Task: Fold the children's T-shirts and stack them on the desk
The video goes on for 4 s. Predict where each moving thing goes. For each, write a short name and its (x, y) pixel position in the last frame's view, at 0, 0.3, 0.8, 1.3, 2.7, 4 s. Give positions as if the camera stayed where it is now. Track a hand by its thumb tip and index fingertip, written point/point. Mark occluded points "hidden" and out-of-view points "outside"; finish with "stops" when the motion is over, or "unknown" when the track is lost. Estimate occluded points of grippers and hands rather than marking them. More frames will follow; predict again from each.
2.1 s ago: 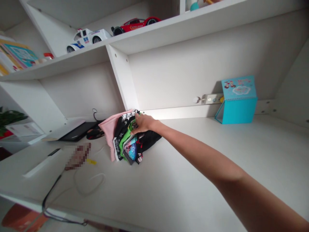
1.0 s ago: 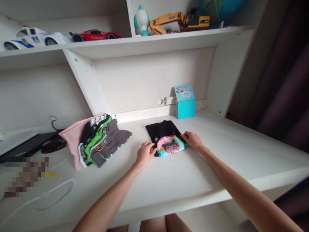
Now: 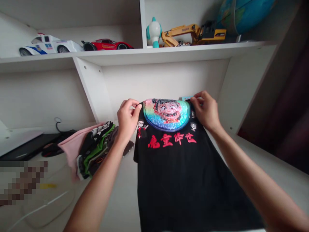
black T-shirt with colorful print: (181, 168) (165, 145) (164, 145) (175, 151) (209, 196) (178, 177)
left hand: (139, 106)/(139, 105) (147, 134)/(146, 127) (149, 143)/(151, 145) (169, 144)/(166, 145) (185, 168)/(181, 168) (140, 179)/(144, 176)
right hand: (192, 98)/(192, 100) (178, 127)/(177, 123) (178, 149)/(177, 153) (171, 133)/(175, 131) (190, 157)/(176, 153) (215, 148)/(207, 149)

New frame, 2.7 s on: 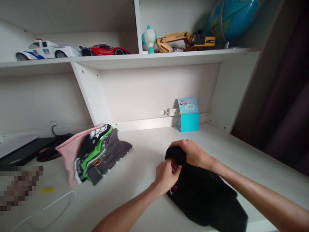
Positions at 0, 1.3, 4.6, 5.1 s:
black T-shirt with colorful print: (203, 192) (174, 176) (157, 140) (161, 146)
left hand: (181, 167)/(177, 167) (138, 179)/(142, 176) unknown
right hand: (185, 156)/(172, 153) (207, 147)/(200, 148) (181, 126)/(182, 121) (178, 149)/(180, 146)

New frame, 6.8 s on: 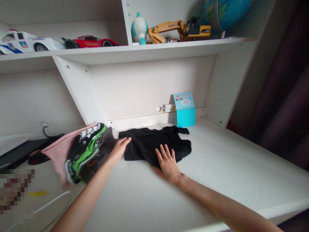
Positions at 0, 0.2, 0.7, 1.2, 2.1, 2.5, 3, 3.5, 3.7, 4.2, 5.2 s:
black T-shirt with colorful print: (152, 143) (153, 141) (154, 151) (162, 176) (170, 170) (171, 164) (170, 159) (164, 161) (164, 161) (162, 162) (152, 160)
left hand: (131, 139)/(130, 138) (127, 134)/(126, 132) (118, 167)/(119, 167) unknown
right hand: (156, 168)/(155, 149) (171, 156)/(163, 143) (197, 154)/(190, 153) (214, 182)/(203, 176) (213, 161)/(206, 159) (187, 131)/(188, 130) (180, 126)/(177, 126) (160, 139)/(159, 134) (158, 140)/(158, 134) unknown

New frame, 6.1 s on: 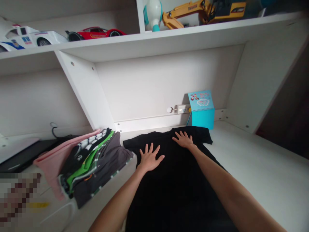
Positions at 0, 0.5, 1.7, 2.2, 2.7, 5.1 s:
black T-shirt with colorful print: (174, 180) (174, 180) (174, 180) (174, 180) (174, 180) (196, 180)
right hand: (173, 138)/(176, 132) (160, 183)/(159, 164) (188, 152)/(189, 144) (194, 148)/(193, 144) (194, 146)/(193, 139) (205, 219)/(194, 192)

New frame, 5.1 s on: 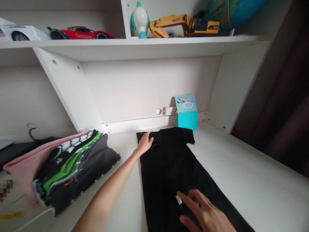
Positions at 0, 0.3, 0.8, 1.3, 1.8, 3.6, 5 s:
black T-shirt with colorful print: (176, 177) (174, 181) (169, 187) (170, 187) (159, 188) (156, 186) (155, 184)
left hand: (153, 138)/(151, 133) (152, 154)/(149, 145) (145, 154)/(146, 146) (145, 154)/(145, 144) (143, 154)/(142, 142) (146, 137)/(145, 133) (150, 149)/(150, 144)
right hand: (180, 212)/(173, 189) (149, 231)/(143, 203) (183, 144)/(185, 145) (179, 135)/(181, 133) (141, 138)/(142, 136) unknown

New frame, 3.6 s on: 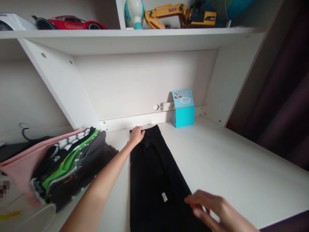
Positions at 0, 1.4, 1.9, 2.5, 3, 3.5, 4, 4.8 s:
black T-shirt with colorful print: (155, 179) (155, 176) (155, 176) (163, 181) (156, 163) (157, 163) (158, 165) (155, 152)
left hand: (144, 132)/(143, 129) (149, 144)/(149, 139) outside/(165, 199) (137, 173)/(144, 168) (139, 139)/(140, 138) (139, 139)/(140, 137) (138, 140)/(138, 139) (141, 146)/(144, 144)

